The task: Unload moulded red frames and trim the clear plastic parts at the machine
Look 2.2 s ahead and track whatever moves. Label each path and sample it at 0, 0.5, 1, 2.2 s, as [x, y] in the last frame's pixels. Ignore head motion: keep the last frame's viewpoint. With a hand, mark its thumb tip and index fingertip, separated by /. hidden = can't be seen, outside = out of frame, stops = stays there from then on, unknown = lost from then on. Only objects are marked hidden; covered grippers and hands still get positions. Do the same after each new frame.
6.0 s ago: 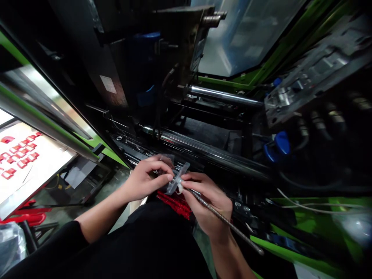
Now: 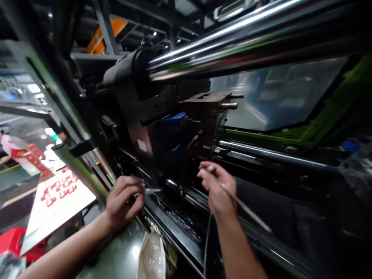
metal rod tool with white tip and thin hose: [237, 200] outside hidden hidden
clear plastic plate: [149, 191] [180, 259] outside outside
left hand: [141, 190]/[143, 192] [161, 266]/[170, 235] outside/[185, 276] [184, 274]/[181, 277]
right hand: [200, 168]/[201, 162] outside outside outside

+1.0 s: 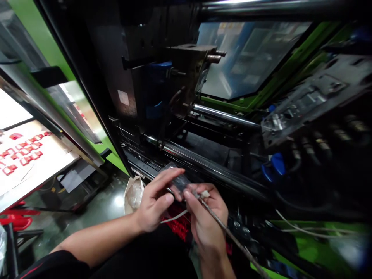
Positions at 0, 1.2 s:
metal rod tool with white tip and thin hose: [228, 231] [217, 233]
clear plastic plate: [179, 183] [171, 186]
left hand: [170, 194]/[174, 168] [171, 174]/[168, 177]
right hand: [189, 194]/[199, 194] [183, 200]/[176, 197]

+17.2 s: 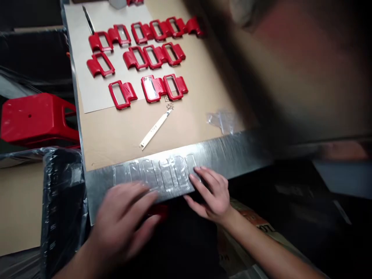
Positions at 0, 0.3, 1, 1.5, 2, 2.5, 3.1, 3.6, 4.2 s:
clear plastic plate with protective film: [192, 168] [192, 168] [193, 188] outside outside [188, 275] [192, 277] outside outside
right hand: [190, 197]/[192, 179] [201, 201]/[193, 192] [220, 222]/[206, 215] outside outside outside outside outside outside

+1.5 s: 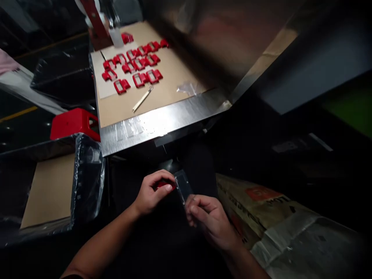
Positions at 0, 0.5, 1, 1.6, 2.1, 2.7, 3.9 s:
clear plastic plate with protective film: [184, 188] [172, 199] [176, 196] [177, 194] [180, 195] [181, 198] [177, 203]
left hand: [171, 184]/[174, 182] [163, 195]/[164, 197] [162, 187]/[165, 190] [187, 243]/[184, 239] [172, 236]/[166, 229] [183, 228]/[171, 218] [187, 222]/[171, 207]
right hand: [190, 206]/[191, 216] [177, 209]/[176, 219] [177, 209]/[177, 216] [181, 203]/[181, 214] [186, 209]/[185, 219] [188, 214]/[187, 226] [183, 225]/[178, 223]

